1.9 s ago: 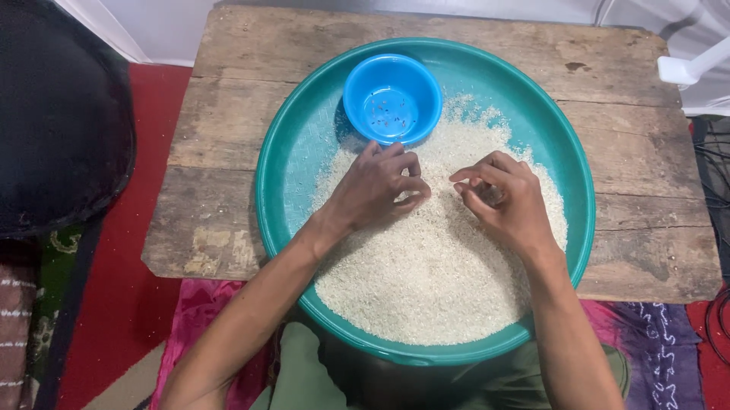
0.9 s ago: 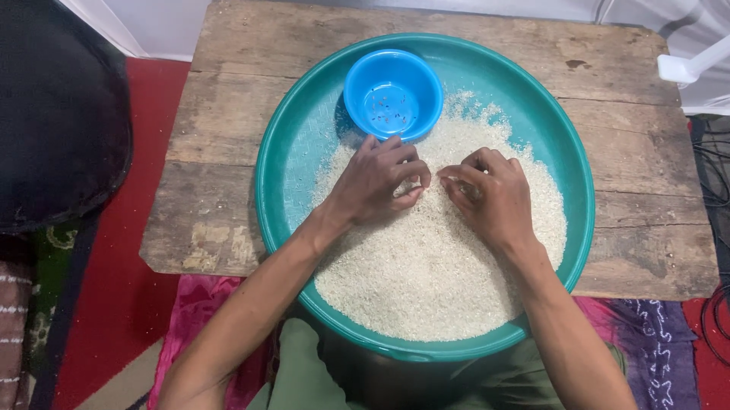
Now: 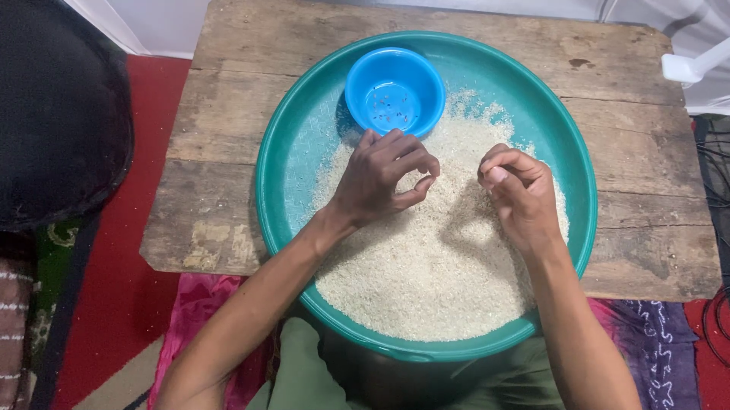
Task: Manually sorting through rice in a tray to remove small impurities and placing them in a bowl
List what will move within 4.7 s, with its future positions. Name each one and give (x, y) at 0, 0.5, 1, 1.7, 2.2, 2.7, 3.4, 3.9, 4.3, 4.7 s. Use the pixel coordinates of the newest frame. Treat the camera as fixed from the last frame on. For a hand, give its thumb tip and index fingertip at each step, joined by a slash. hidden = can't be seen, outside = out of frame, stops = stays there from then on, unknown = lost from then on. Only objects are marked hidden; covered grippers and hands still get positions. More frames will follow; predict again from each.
small rice impurity: (484, 174) (488, 179) (478, 157) (429, 81) hidden hidden hidden hidden hidden hidden
left hand: (430, 179)/(431, 173) (429, 178)/(429, 173) (411, 157)/(413, 152) (395, 95)/(394, 72) (437, 179)/(440, 168) (410, 203)/(402, 208) (404, 183)/(416, 174) (430, 190)/(442, 175) (428, 206)/(427, 191) (429, 205)/(429, 187)
right hand: (490, 174)/(485, 173) (498, 181)/(491, 180) (480, 156)/(479, 157) (430, 81)/(441, 83) (471, 174)/(467, 166) (436, 228)/(432, 224) (480, 175)/(471, 187) (463, 188)/(455, 176) (450, 212)/(445, 195) (447, 212)/(443, 197)

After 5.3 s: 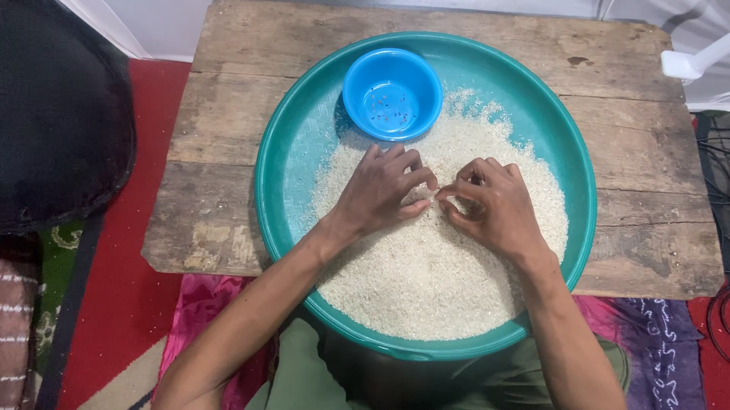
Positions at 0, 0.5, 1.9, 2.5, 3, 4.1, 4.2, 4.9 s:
small rice impurity: hidden hidden (468, 187) (479, 162) (415, 84) hidden hidden hidden
left hand: (428, 205)/(428, 186) (429, 198)/(429, 186) (432, 190)/(434, 182) (413, 163)/(420, 151) (386, 95)/(387, 74) (425, 172)/(431, 164) (425, 172)/(429, 166) (423, 172)/(424, 166)
right hand: (443, 211)/(443, 199) (457, 202)/(457, 192) (469, 190)/(475, 187) (479, 165)/(482, 166) (417, 87)/(417, 79) (446, 171)/(438, 159) (448, 165)/(443, 154) (441, 183)/(432, 169)

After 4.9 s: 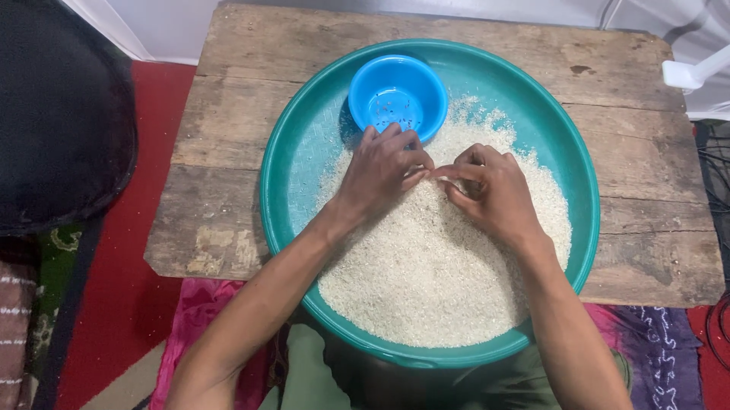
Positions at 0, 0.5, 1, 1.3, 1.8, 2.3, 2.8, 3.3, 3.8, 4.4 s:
small rice impurity: hidden hidden (468, 161) (467, 135) (437, 84) hidden hidden hidden hidden hidden
left hand: (428, 178)/(429, 172) (427, 174)/(429, 169) (434, 157)/(435, 152) (425, 136)/(425, 132) (393, 99)/(390, 91) (437, 208)/(436, 197) (433, 198)/(429, 181) (418, 187)/(426, 177) (428, 216)/(429, 207) (419, 197)/(420, 187)
right hand: (445, 190)/(437, 176) (442, 192)/(435, 183) (469, 165)/(468, 163) (471, 141)/(470, 138) (437, 85)/(442, 85) (463, 201)/(459, 185) (448, 208)/(471, 200) (468, 191)/(474, 186) (466, 203)/(462, 188) (437, 214)/(437, 199)

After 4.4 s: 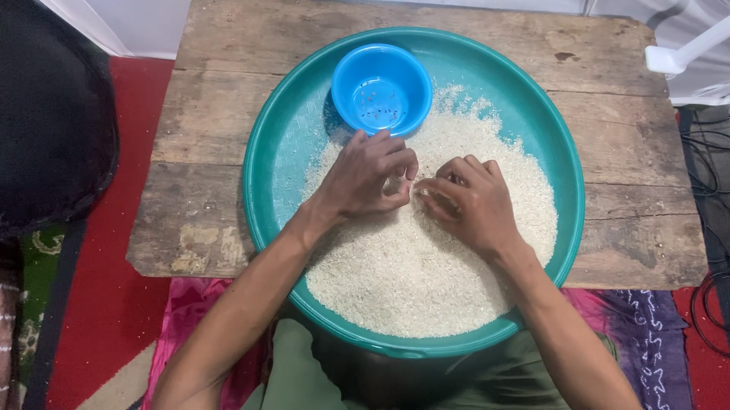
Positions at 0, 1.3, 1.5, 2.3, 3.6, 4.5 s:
left hand: (407, 189)/(407, 179) (388, 108)/(385, 100) (391, 103)/(390, 87) (410, 206)/(404, 191) (418, 204)/(420, 199) (416, 188)/(418, 182)
right hand: (426, 206)/(424, 191) (418, 98)/(420, 85) (419, 76)/(415, 60) (427, 208)/(422, 192) (447, 187)/(445, 173) (449, 181)/(450, 168)

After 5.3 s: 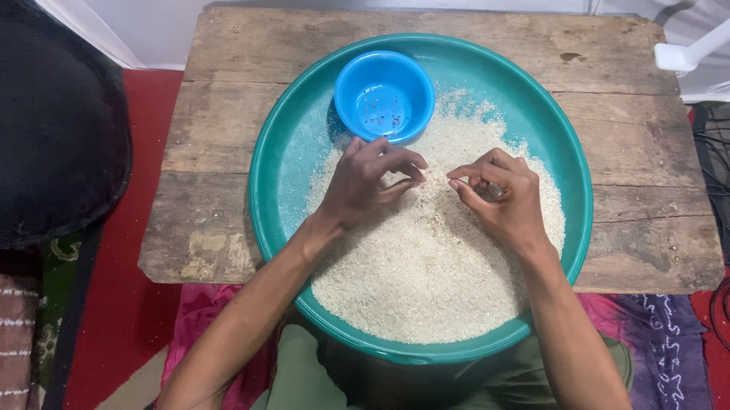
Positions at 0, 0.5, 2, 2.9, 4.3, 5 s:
left hand: (420, 187)/(423, 168) (396, 134)/(396, 118) (407, 195)/(408, 189) (409, 192)/(408, 187) (409, 186)/(410, 180) (394, 104)/(386, 100)
right hand: (452, 187)/(451, 174) (439, 146)/(437, 139) (436, 198)/(429, 187) (426, 198)/(426, 190) (439, 192)/(437, 180) (411, 86)/(425, 85)

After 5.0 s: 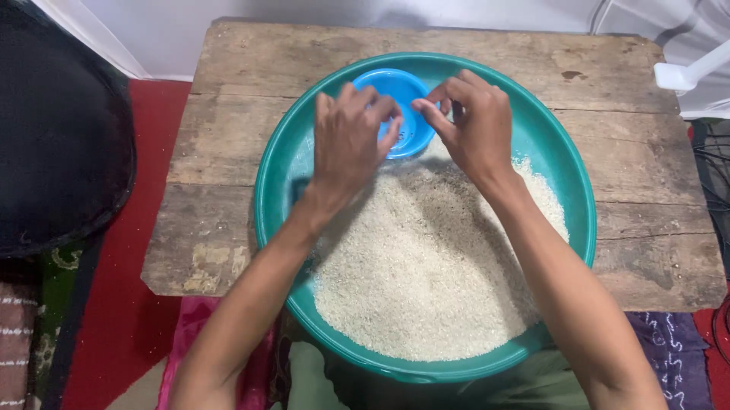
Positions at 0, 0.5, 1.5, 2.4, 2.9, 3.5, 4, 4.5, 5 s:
small rice impurity: hidden hidden hidden (467, 186) (472, 191) (475, 190) (458, 153) hidden hidden
left hand: (400, 123)/(393, 119) (419, 209)/(422, 197) (417, 201)/(415, 193) (427, 199)/(427, 196) (432, 205)/(431, 200) (434, 201)/(427, 190) (404, 151)/(405, 135) (412, 138)/(416, 132) (424, 234)/(431, 223)
right hand: (417, 105)/(431, 105) (452, 196)/(445, 184) (438, 199)/(434, 188) (471, 187)/(469, 179) (484, 190)/(478, 188) (471, 197)/(484, 189) (460, 158)/(463, 151) (448, 118)/(450, 114) (458, 218)/(453, 209)

